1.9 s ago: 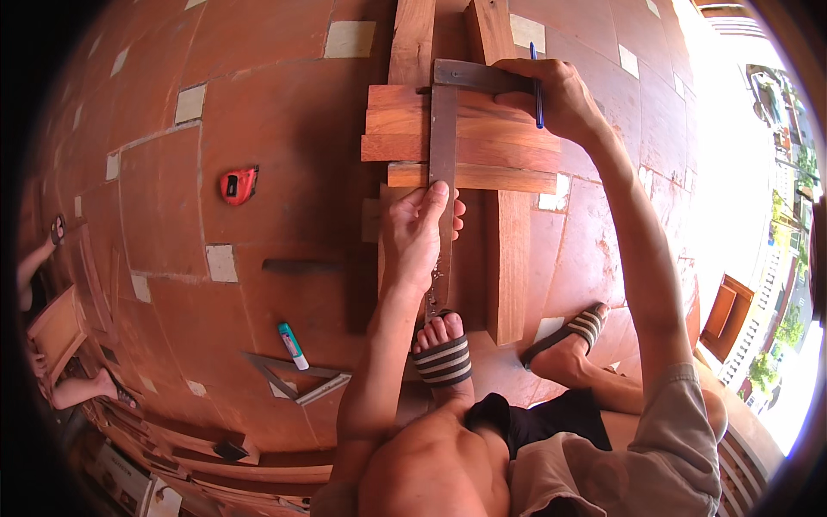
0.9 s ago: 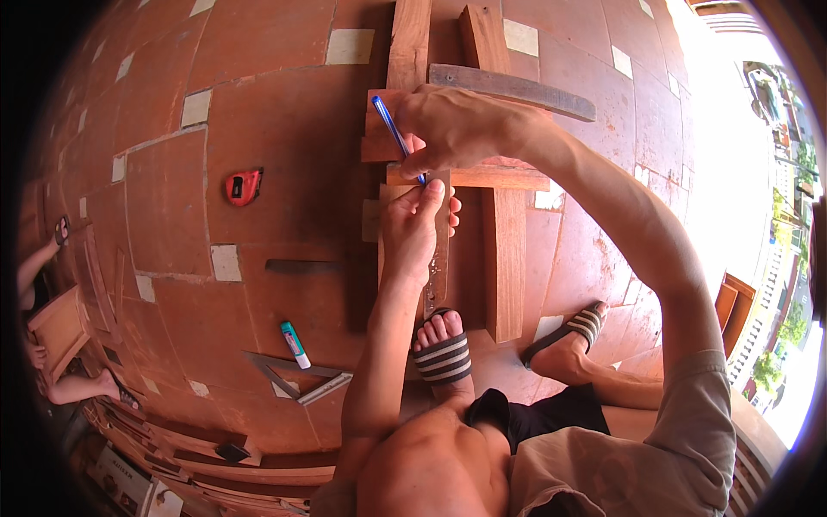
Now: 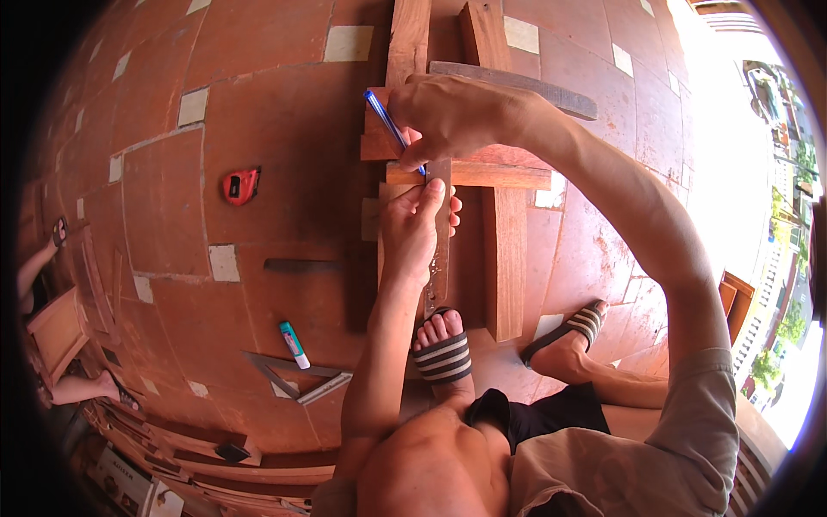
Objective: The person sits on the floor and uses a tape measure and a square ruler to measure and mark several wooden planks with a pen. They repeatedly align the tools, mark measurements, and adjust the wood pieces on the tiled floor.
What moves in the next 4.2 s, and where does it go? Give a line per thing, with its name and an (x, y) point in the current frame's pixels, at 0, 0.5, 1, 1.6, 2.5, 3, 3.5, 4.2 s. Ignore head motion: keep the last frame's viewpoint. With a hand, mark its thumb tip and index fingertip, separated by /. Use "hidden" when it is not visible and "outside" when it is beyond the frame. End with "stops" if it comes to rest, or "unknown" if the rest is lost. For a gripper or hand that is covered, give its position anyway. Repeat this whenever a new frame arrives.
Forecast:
large L-shaped try square: (439, 168) (441, 129) (437, 130) (439, 177) (441, 129) (426, 128) (425, 128) (419, 129)
blue ballpoint pen: (395, 132) (402, 62) (397, 38) (395, 140) (526, 80) (518, 79) (516, 80) (486, 47)
right hand: (407, 159)/(413, 138) (407, 98)/(416, 84) (411, 65)/(417, 49) (405, 174)/(414, 157) (501, 96)/(494, 65) (494, 97)/(485, 63) (487, 97)/(478, 61) (446, 80)/(432, 62)

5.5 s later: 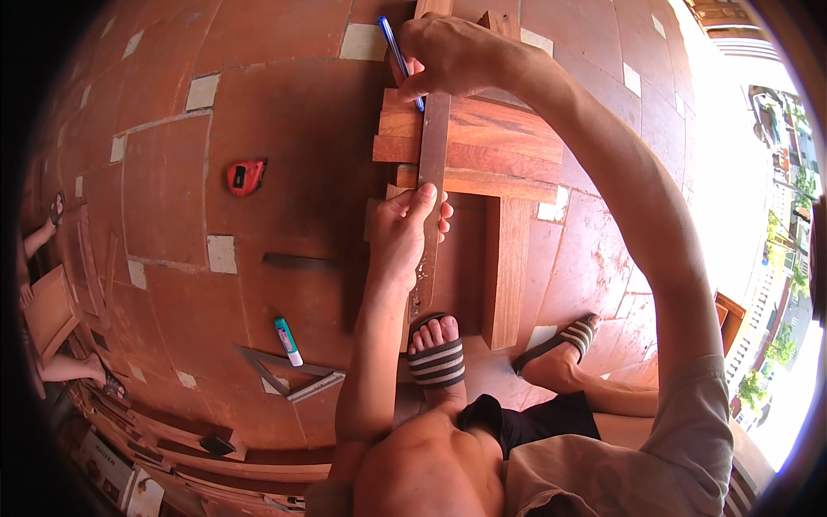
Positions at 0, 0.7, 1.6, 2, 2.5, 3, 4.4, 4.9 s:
large L-shaped try square: (434, 133) (434, 133) (673, 62) (662, 107) (609, 104) (627, 111) stops
blue ballpoint pen: (402, 63) (417, 24) hidden hidden (632, 151) (609, 190) (561, 216) (567, 190)
short orange wooden plank: (478, 184) (478, 184) (478, 184) (478, 184) (478, 184) (478, 184) (477, 198) (473, 224)
left hand: (431, 181)/(447, 202) (433, 182)/(447, 199) (452, 261)/(455, 267) (441, 272)/(440, 273) (313, 303)/(303, 302) (349, 198)/(339, 203) (390, 197)/(374, 212) (375, 152)/(349, 162)
right hand: (401, 104)/(412, 83) (417, 53)/(428, 36) (711, 118)/(710, 112) (665, 150)/(669, 157) (626, 147)/(631, 153) (602, 166)/(591, 158) (542, 202)/(529, 200) (545, 171)/(532, 179)

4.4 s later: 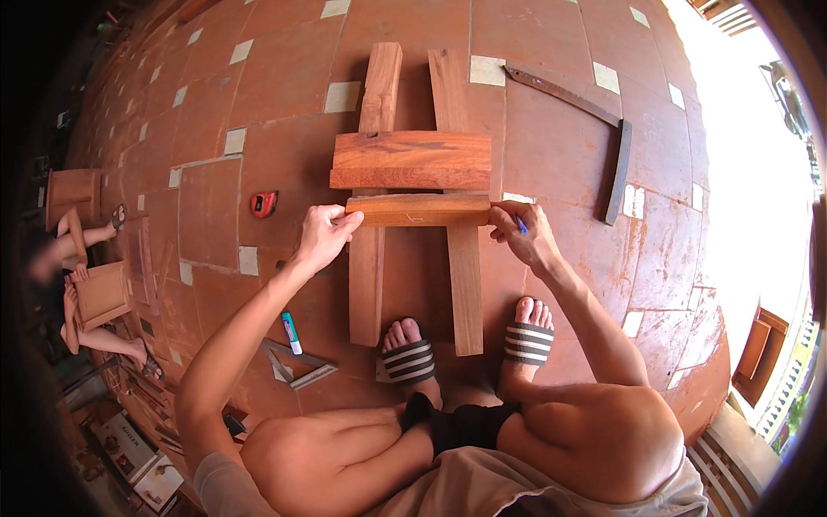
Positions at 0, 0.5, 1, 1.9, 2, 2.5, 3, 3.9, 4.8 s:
blue ballpoint pen: (519, 224) (522, 197) (513, 211) (515, 213) (513, 214) (514, 228) (524, 188) (519, 166) (525, 144)
short orange wooden plank: (419, 211) (416, 234) stops
brown wooden plank with scribbled marks: (410, 178) (412, 176) (410, 194) (411, 197) (411, 197) (411, 202) stops
left hand: (359, 215)/(351, 228) (342, 182)/(336, 191) (341, 203)/(339, 199) (342, 201)/(340, 204) (343, 203)/(339, 205) (344, 211)/(338, 207) (337, 170)/(325, 162) (344, 147)/(346, 150) (342, 127)/(348, 134)
right hand: (494, 211)/(488, 211) (488, 181)/(492, 192) (488, 208)/(494, 192) (488, 209)/(494, 204) (488, 211)/(495, 205) (486, 217)/(493, 212) (494, 178)/(502, 163) (487, 151)/(489, 153) (490, 128)/(485, 145)

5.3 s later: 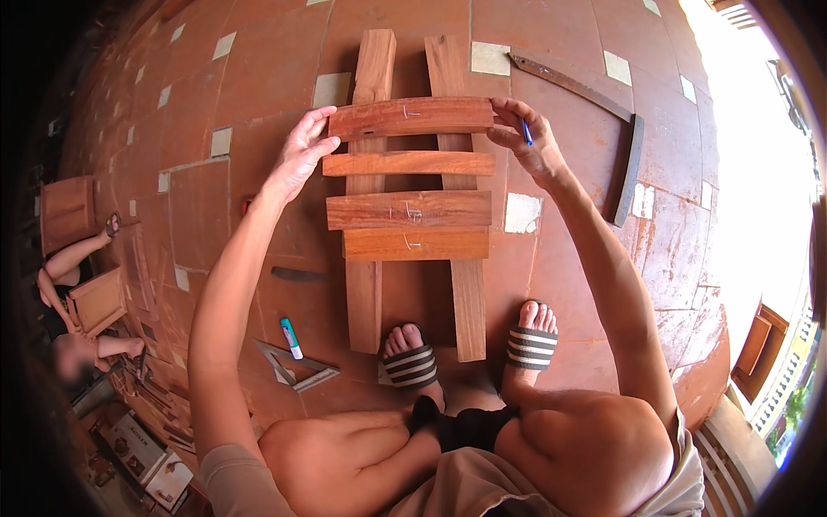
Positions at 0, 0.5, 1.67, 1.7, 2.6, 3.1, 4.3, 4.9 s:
blue ballpoint pen: (525, 131) (531, 165) (526, 176) (524, 175) (524, 166) (520, 162) (518, 157) (525, 134)
left hand: (339, 134)/(336, 107) (330, 159)/(334, 147) (357, 165)/(336, 173) (356, 165)/(336, 173) (352, 164)/(335, 155) (364, 157)/(334, 161) (362, 172)/(336, 165) (341, 133)/(334, 118)
right hand: (490, 126)/(492, 102) (494, 170)/(496, 147) (490, 164)/(491, 158) (490, 165)/(492, 156) (489, 162)/(495, 143) (485, 157)/(494, 142) (486, 145)/(491, 141) (491, 123)/(487, 116)

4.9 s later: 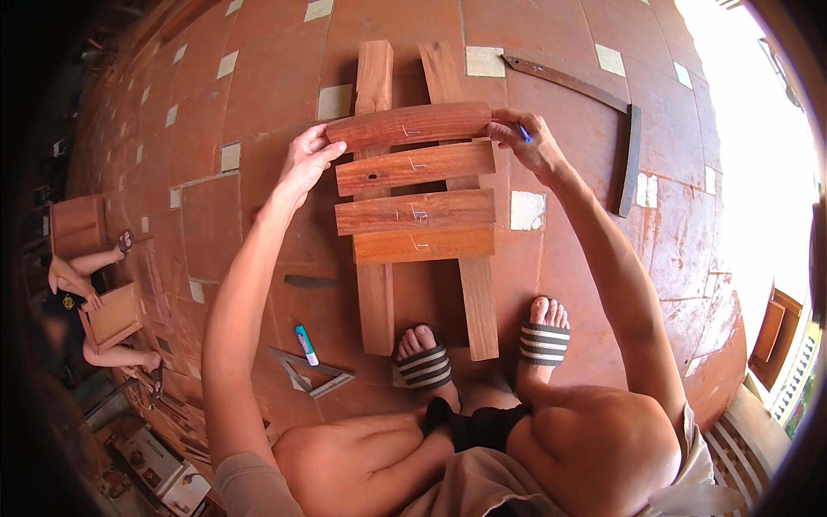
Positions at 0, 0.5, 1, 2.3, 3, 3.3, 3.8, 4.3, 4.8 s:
blue ballpoint pen: (523, 132) (514, 136) (534, 148) (549, 147) (545, 148) (544, 150) (523, 217) (513, 215) (517, 213)
reddish wooden plank: (408, 125) (398, 128) (408, 140) (414, 156) (421, 161) (421, 161) (405, 185) stops
left hand: (345, 142)/(338, 128) (329, 148)/(314, 134) (336, 157)/(324, 133) (324, 140)/(336, 164) (329, 130)/(326, 166) (326, 121)/(328, 159) (324, 105)/(337, 136) (332, 104)/(343, 138) (334, 105)/(345, 139)
right hand: (489, 123)/(485, 116) (489, 138)/(482, 111) (497, 134)/(498, 127) (508, 127)/(509, 157) (517, 148)/(514, 181) (516, 155)/(514, 191) (487, 211)/(481, 243) stops

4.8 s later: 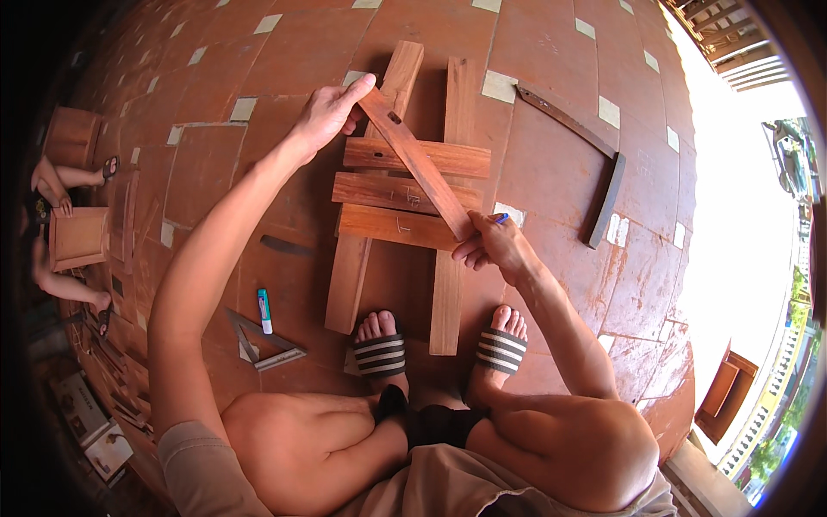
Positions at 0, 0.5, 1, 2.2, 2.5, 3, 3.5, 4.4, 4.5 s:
blue ballpoint pen: (500, 218) (504, 215) (504, 217) (493, 220) (491, 219) (514, 177) (517, 144) (511, 176) (514, 173)
orange wooden plank with dark knot: (426, 156) (426, 156) (426, 156) (426, 156) (426, 156) (426, 156) (426, 156) (430, 141) (430, 136)
reddish wooden plank: (417, 162) (417, 160) (417, 160) (412, 165) (406, 168) (410, 143) (419, 125) (429, 114) (429, 114)
left hand: (373, 79)/(367, 114) (373, 79)/(363, 115) (372, 79)/(360, 116) (389, 125)/(376, 119) (380, 131)/(368, 122) (369, 114)/(352, 117) (378, 109)/(361, 113) (359, 154)/(354, 149) (356, 148)/(354, 140)
right hand: (473, 208)/(461, 238) (474, 207)/(463, 237) (474, 208)/(462, 238) (467, 209)/(457, 240) (464, 208)/(455, 239) (485, 165)/(480, 200) (495, 135)/(495, 164) (480, 159)/(482, 166) (481, 159)/(484, 156)

